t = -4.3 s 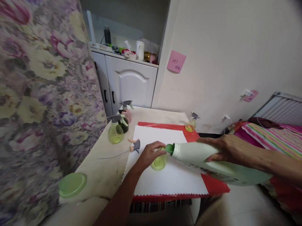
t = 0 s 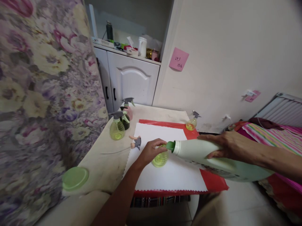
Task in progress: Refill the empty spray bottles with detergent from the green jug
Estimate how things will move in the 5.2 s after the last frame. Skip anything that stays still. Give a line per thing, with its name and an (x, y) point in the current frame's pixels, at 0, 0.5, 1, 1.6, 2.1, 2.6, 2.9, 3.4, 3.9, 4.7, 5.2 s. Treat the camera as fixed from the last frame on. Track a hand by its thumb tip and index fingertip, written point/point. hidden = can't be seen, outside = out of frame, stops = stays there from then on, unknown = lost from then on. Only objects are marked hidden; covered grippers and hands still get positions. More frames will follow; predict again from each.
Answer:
pale green detergent jug: (220, 159) (219, 158) (199, 143) (184, 131) (168, 129) stops
ribbed yellow spray bottle: (159, 156) (160, 156) (162, 155) (163, 153) (163, 151) (161, 152) (162, 153) (162, 153) (171, 161) (169, 165) (168, 165)
grey and peach spray head with tube: (137, 143) (137, 143) (137, 143) (137, 143) (137, 143) (137, 143) (137, 143) (137, 143) (138, 141) (144, 138) (157, 126)
left hand: (167, 149)/(169, 146) (167, 149)/(168, 146) (168, 149)/(169, 146) (167, 149)/(169, 146) (166, 150)/(168, 145) (165, 149)/(167, 144) (164, 147)/(166, 143) (160, 143)/(161, 139) (134, 142)/(135, 140) (142, 143)/(141, 139) (168, 135)/(162, 126)

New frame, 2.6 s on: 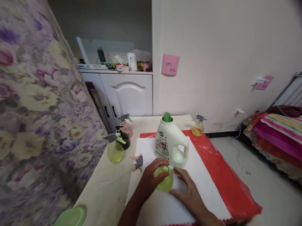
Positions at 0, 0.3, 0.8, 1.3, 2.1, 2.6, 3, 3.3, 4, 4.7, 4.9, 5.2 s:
ribbed yellow spray bottle: (164, 178) (167, 177) (167, 175) (180, 185) (178, 192) (177, 191) (177, 192) (177, 191) (178, 191) (179, 194) stops
grey and peach spray head with tube: (138, 163) (138, 163) (138, 163) (140, 161) (144, 161) (145, 161) (175, 152) (176, 162) (173, 174) (174, 175) (176, 175) (171, 176)
left hand: (168, 173)/(170, 166) (167, 171)/(170, 164) (162, 167)/(164, 159) (136, 165)/(137, 161) (141, 169)/(140, 163) (158, 174)/(150, 160) (190, 168)/(177, 156) (187, 173)/(176, 158) (184, 185)/(174, 172) (184, 187)/(175, 174) (186, 187)/(177, 173) (184, 185)/(174, 181)
right hand: (178, 185)/(180, 167) (160, 192)/(169, 162) (160, 190)/(170, 164) (176, 198)/(182, 172) (174, 208)/(179, 177) (173, 208)/(178, 176) (172, 208)/(178, 177) (173, 208)/(178, 176) (173, 208)/(179, 177) (174, 210)/(179, 177) stops

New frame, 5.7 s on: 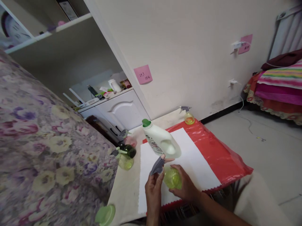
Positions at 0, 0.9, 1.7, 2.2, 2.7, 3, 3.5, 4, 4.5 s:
ribbed yellow spray bottle: (173, 178) (175, 179) (177, 179) stops
left hand: (163, 173)/(161, 166) (159, 169)/(162, 163) (161, 169)/(163, 162) (162, 167)/(161, 158) (163, 166)/(163, 160) (166, 166)/(166, 159) (164, 163)/(163, 158) (165, 164)/(165, 159) (167, 162)/(168, 159)
right hand: (173, 190)/(172, 167) (179, 179)/(172, 169) (179, 171)/(174, 171) (179, 170)/(174, 171) (179, 168)/(174, 170) stops

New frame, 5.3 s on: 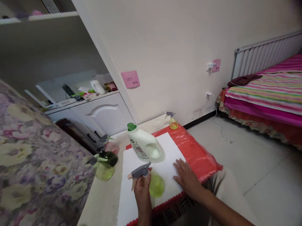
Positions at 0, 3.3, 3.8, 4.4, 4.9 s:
ribbed yellow spray bottle: (156, 185) (177, 128) stops
grey and peach spray head with tube: (141, 171) (173, 118) stops
right hand: (174, 178)/(173, 165) (174, 132)/(178, 124) (174, 133)/(178, 123) (183, 162)/(182, 149) (183, 174)/(182, 157)

